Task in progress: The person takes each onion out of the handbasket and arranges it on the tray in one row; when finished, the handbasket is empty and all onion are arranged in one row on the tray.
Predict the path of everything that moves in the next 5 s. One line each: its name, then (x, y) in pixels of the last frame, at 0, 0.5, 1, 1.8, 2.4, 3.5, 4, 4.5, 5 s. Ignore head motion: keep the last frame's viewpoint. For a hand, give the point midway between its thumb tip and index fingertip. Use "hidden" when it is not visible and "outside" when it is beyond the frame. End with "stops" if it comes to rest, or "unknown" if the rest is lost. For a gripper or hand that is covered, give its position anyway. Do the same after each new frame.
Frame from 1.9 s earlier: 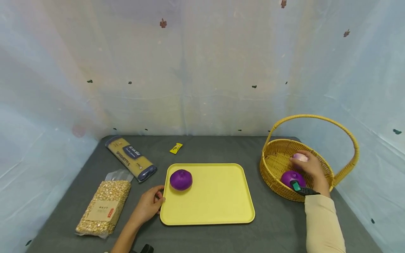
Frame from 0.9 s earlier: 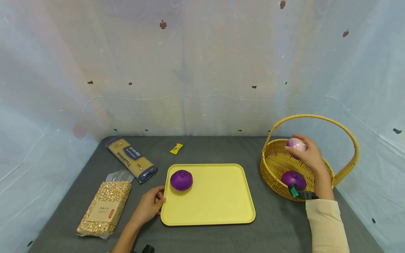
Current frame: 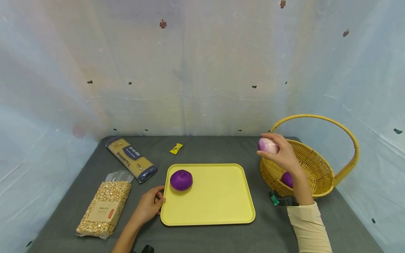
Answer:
pale pink onion: (268, 147) (249, 150) (233, 156) (216, 170) (208, 178) stops
right hand: (259, 145) (239, 149) (222, 156) (205, 170) (199, 179) (197, 179) (197, 177) (201, 171) (210, 166)

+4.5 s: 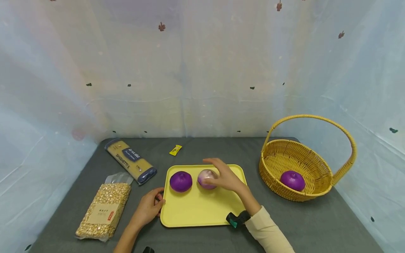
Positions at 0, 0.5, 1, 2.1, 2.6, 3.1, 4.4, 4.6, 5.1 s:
right hand: (200, 172) (209, 167) (225, 161) (252, 152) (266, 152) (279, 151) (288, 155) (287, 155) (286, 158)

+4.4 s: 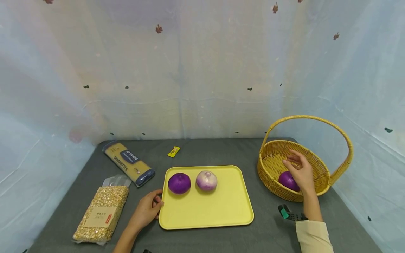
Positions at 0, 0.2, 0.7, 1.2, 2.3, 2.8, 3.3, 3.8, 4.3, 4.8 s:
dark purple onion: (290, 181) (290, 181) (290, 181) (290, 181) (288, 179) (288, 178) (287, 172) (282, 165) (267, 162) (251, 163)
right hand: (286, 156) (285, 155) (284, 159) (281, 163) (274, 173) (276, 174) (277, 164) (272, 158) (257, 156) (241, 159)

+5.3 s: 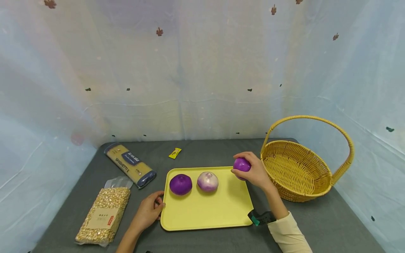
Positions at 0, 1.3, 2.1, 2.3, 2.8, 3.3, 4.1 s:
dark purple onion: (242, 168) (234, 180) stops
right hand: (231, 165) (222, 179) (221, 178) (221, 178) (221, 178) (223, 175) (229, 174)

